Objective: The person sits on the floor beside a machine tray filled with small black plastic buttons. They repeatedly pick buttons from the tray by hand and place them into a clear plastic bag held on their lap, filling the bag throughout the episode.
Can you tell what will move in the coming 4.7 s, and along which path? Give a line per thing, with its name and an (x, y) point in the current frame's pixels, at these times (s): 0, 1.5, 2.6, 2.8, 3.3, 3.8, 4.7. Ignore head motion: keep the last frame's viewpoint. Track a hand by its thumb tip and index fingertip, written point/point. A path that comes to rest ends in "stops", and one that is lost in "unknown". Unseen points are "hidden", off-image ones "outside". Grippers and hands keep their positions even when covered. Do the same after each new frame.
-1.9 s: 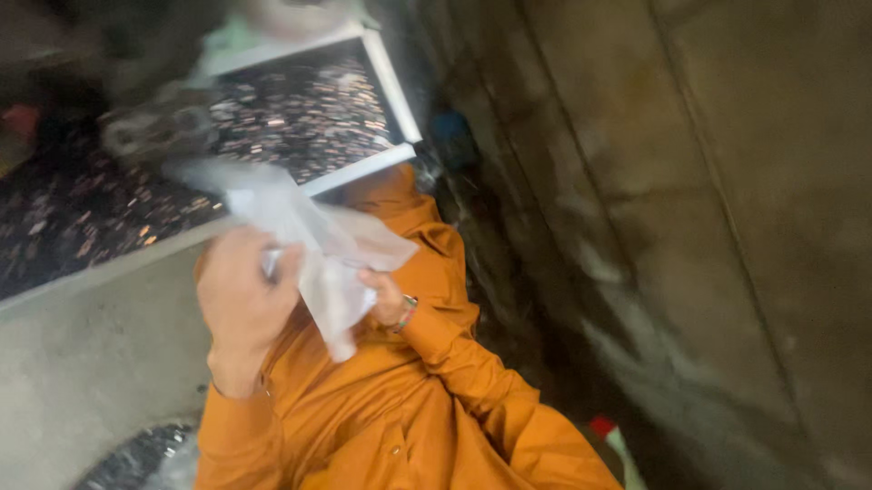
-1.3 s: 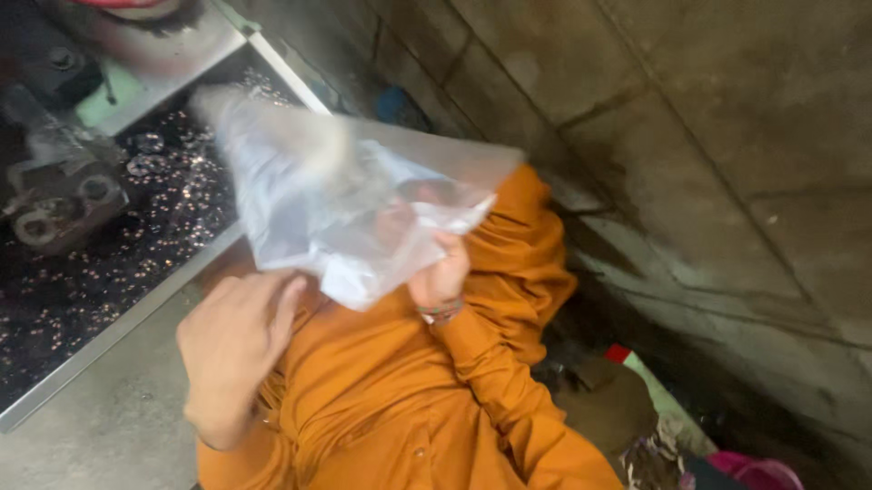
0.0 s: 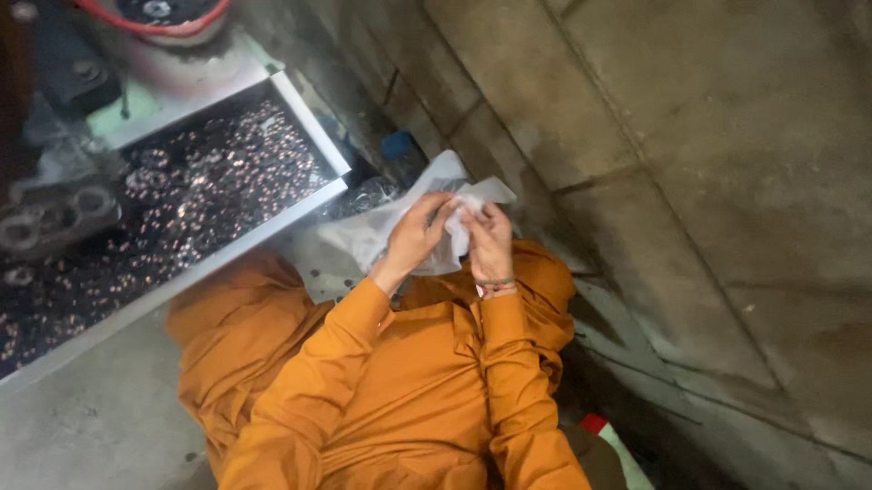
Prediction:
clear plastic bag: (429, 218) (408, 224) (361, 229) (359, 227) (363, 228) (406, 229) (388, 225)
handful of black buttons: hidden hidden hidden (253, 155) (224, 129) hidden hidden
left hand: (452, 206)/(452, 193) (431, 243)/(433, 235) (283, 177)/(261, 141) (275, 156)/(265, 141) (257, 110)/(256, 108) (375, 200)/(383, 203) (381, 219)/(377, 225)
right hand: (467, 210)/(470, 198) (430, 236)/(434, 239) (415, 196)/(411, 208) (411, 184)/(409, 205) (410, 184)/(392, 193) (345, 259)/(340, 253) (438, 184)/(410, 176)

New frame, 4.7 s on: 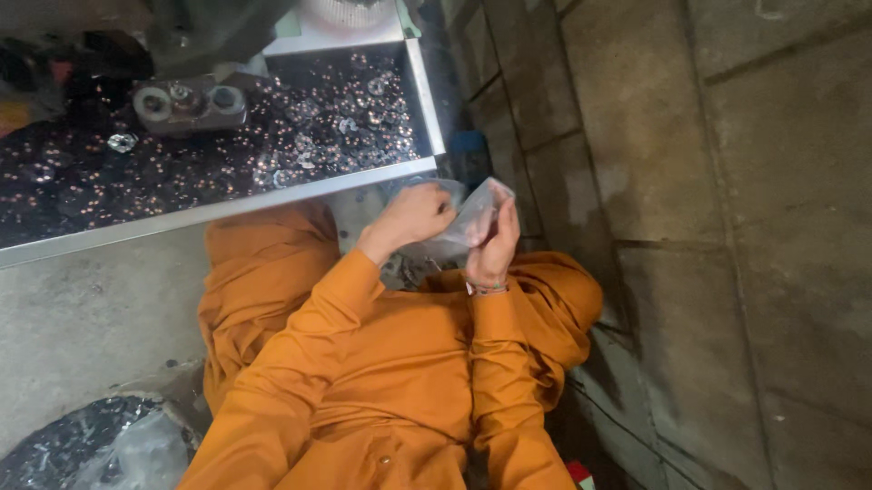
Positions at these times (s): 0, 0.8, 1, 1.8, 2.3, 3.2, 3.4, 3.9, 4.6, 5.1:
clear plastic bag: (456, 220) (438, 201) (437, 202) (422, 216) (425, 228) (412, 233) (424, 219) (438, 224) (433, 234) (435, 236)
handful of black buttons: hidden hidden hidden (332, 119) (319, 90) hidden hidden hidden hidden hidden
handful of black buttons: hidden hidden hidden hidden hidden hidden hidden hidden (350, 121) (345, 102)
left hand: (449, 212)/(441, 216) (222, 165)/(170, 138) (258, 145)/(196, 123) (343, 132)/(337, 102) (344, 95)/(345, 85) (448, 224)/(445, 206) (442, 232)/(450, 217) (282, 163)/(245, 126) (365, 128)/(342, 110) (370, 98)/(352, 97)
right hand: (517, 199)/(493, 183) (486, 197)/(489, 172) (484, 194)/(487, 169) (476, 205)/(470, 181) (477, 206)/(470, 179) (443, 216)/(427, 199) (466, 210)/(447, 190) (505, 212)/(487, 188) (499, 216)/(479, 191) (498, 218)/(479, 193)

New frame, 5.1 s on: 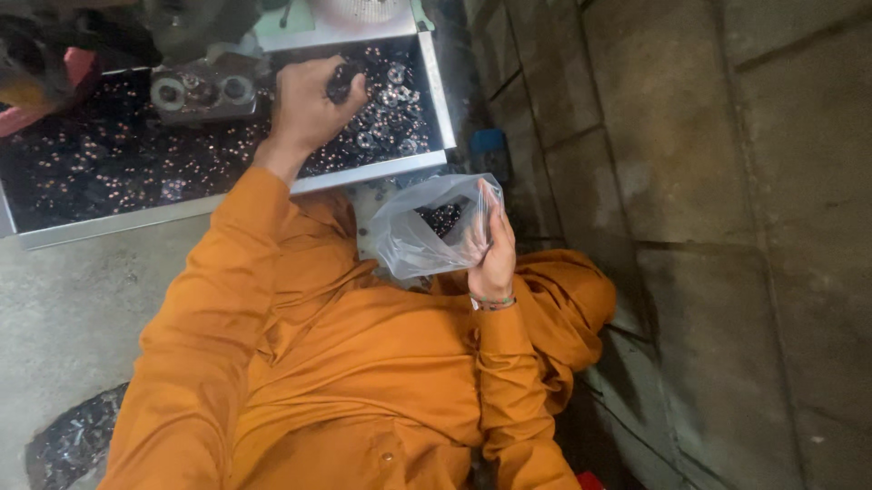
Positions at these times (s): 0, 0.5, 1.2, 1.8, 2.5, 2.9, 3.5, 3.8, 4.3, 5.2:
clear plastic bag: (433, 225) (434, 220) (428, 224) (430, 225) (431, 230) (422, 246) (438, 232) (442, 226) (438, 229) (432, 231)
handful of black buttons: (341, 83) (448, 216) hidden hidden hidden hidden hidden hidden hidden hidden
handful of black buttons: hidden hidden hidden hidden (336, 80) (419, 222) hidden hidden hidden hidden
left hand: (366, 79)/(349, 78) (459, 230)/(446, 220) (462, 212)/(461, 204) (412, 149)/(401, 87) (365, 86)/(356, 74) (443, 223)/(438, 231) (400, 232)/(406, 221) (242, 160)/(200, 132) (369, 143)/(347, 87) (392, 163)/(397, 158)
right hand: (498, 206)/(481, 181) (477, 210)/(455, 191) (485, 204)/(461, 184) (499, 209)/(478, 185) (501, 211)/(480, 187) (470, 214)/(452, 193) (496, 212)/(470, 190) (513, 215)/(491, 190) (509, 214)/(487, 188) (496, 216)/(476, 191)

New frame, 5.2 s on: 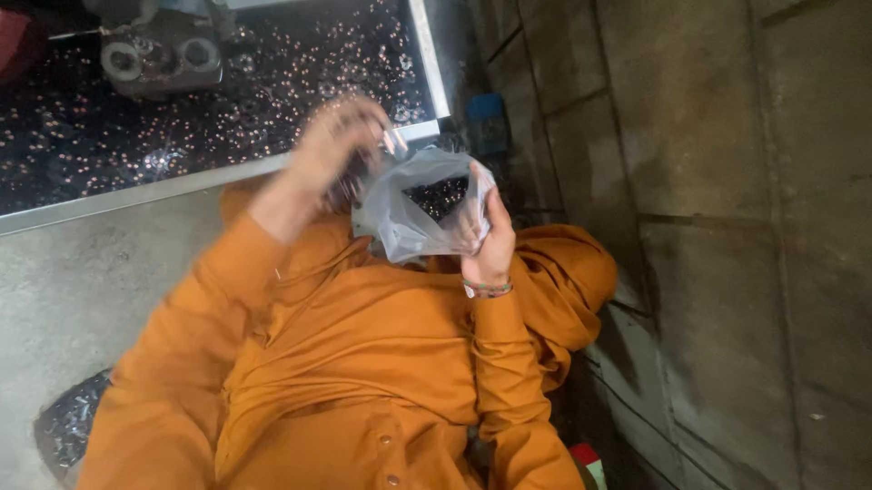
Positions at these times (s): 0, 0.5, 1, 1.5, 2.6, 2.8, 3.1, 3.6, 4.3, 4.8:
clear plastic bag: (426, 204) (411, 213) (424, 205) (423, 193) (429, 200) (424, 199) (411, 199) (393, 218) (419, 200) (429, 201)
handful of black buttons: (361, 161) (423, 181) hidden hidden hidden hidden hidden hidden hidden hidden
handful of black buttons: hidden hidden hidden hidden (318, 66) (316, 55) (365, 98) (411, 218) hidden hidden
left hand: (381, 131)/(386, 126) (450, 168)/(446, 166) (216, 158)/(202, 143) (197, 106)/(140, 74) (340, 79)/(327, 52) (345, 65)/(329, 41) (398, 114)/(398, 102) (433, 173)/(439, 188) (406, 93)/(385, 17) (391, 103)/(384, 71)
right hand: (494, 187)/(472, 161) (451, 196)/(433, 177) (494, 183)/(469, 161) (488, 177)/(462, 155) (495, 185)/(471, 165) (494, 185)/(470, 165) (481, 187)/(456, 167) (430, 201)/(413, 188) (480, 188)/(454, 171) (493, 189)/(469, 171)

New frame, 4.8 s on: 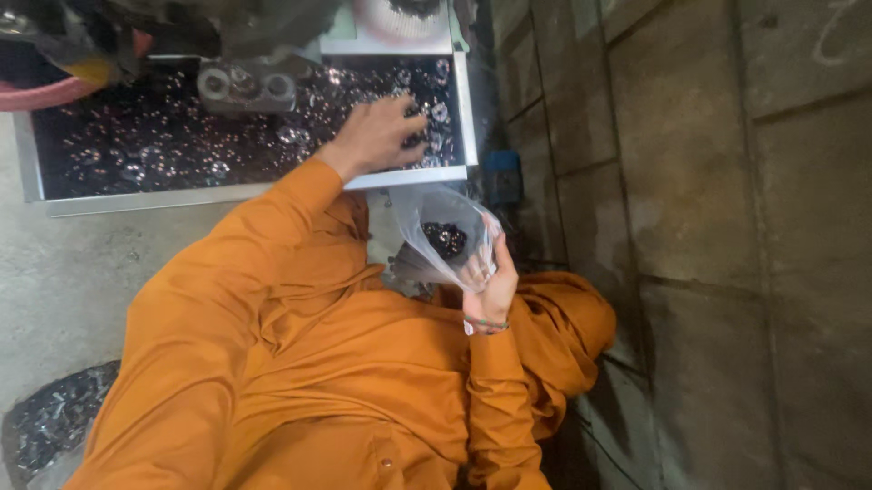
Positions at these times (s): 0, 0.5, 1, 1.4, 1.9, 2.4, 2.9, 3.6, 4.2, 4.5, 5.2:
handful of black buttons: (414, 129) (406, 107) hidden hidden hidden hidden hidden hidden hidden hidden hidden
handful of black buttons: hidden hidden hidden hidden hidden hidden hidden hidden (363, 96) (379, 98) (419, 234)
left hand: (422, 149)/(420, 122) (440, 118)/(433, 120) (454, 245)/(453, 231) (420, 183)/(418, 178) (333, 2)/outside (358, 151)/(366, 127) (278, 153)/(232, 122) (395, 161)/(397, 106) (385, 104)/(379, 83) (401, 115)/(397, 91) (451, 256)/(454, 242)
right hand: (503, 234)/(483, 215) (500, 236)/(480, 216) (483, 231)/(463, 216) (493, 228)/(472, 217) (493, 234)/(472, 218) (498, 235)/(477, 219) (494, 234)/(479, 233) (492, 235)/(474, 226) (497, 238)/(478, 224) (495, 237)/(477, 223) (478, 236)/(462, 234)

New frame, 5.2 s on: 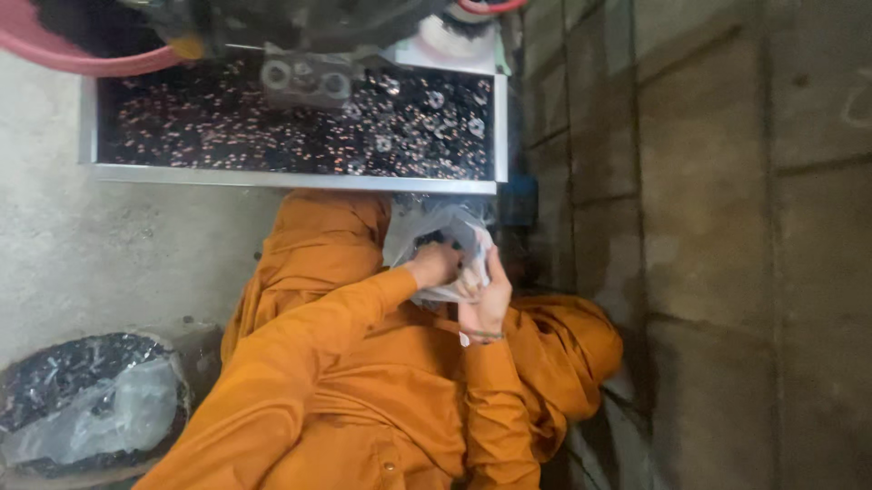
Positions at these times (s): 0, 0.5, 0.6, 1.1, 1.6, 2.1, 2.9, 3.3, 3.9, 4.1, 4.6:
handful of black buttons: hidden hidden hidden hidden hidden (381, 120) (471, 266) hidden hidden hidden hidden
handful of black buttons: hidden hidden hidden hidden hidden hidden hidden hidden (431, 114) (432, 112) (448, 258)
left hand: (464, 267)/(468, 254) (217, 119)/(176, 85) (215, 104)/(155, 66) (358, 148)/(333, 106) (397, 167)/(394, 111) (395, 137)/(392, 107) (466, 278)/(473, 263) (461, 168)/(474, 109) (450, 128)/(442, 102) (456, 134)/(449, 111) (487, 233)/(487, 241)
right hand: (496, 250)/(480, 246) (515, 247)/(499, 235) (516, 245)/(499, 233) (505, 249)/(489, 238) (500, 252)/(483, 240) (516, 254)/(498, 233) (512, 256)/(495, 248) (518, 257)/(502, 240) (521, 258)/(505, 240) (519, 257)/(503, 241) (484, 251)/(470, 237)

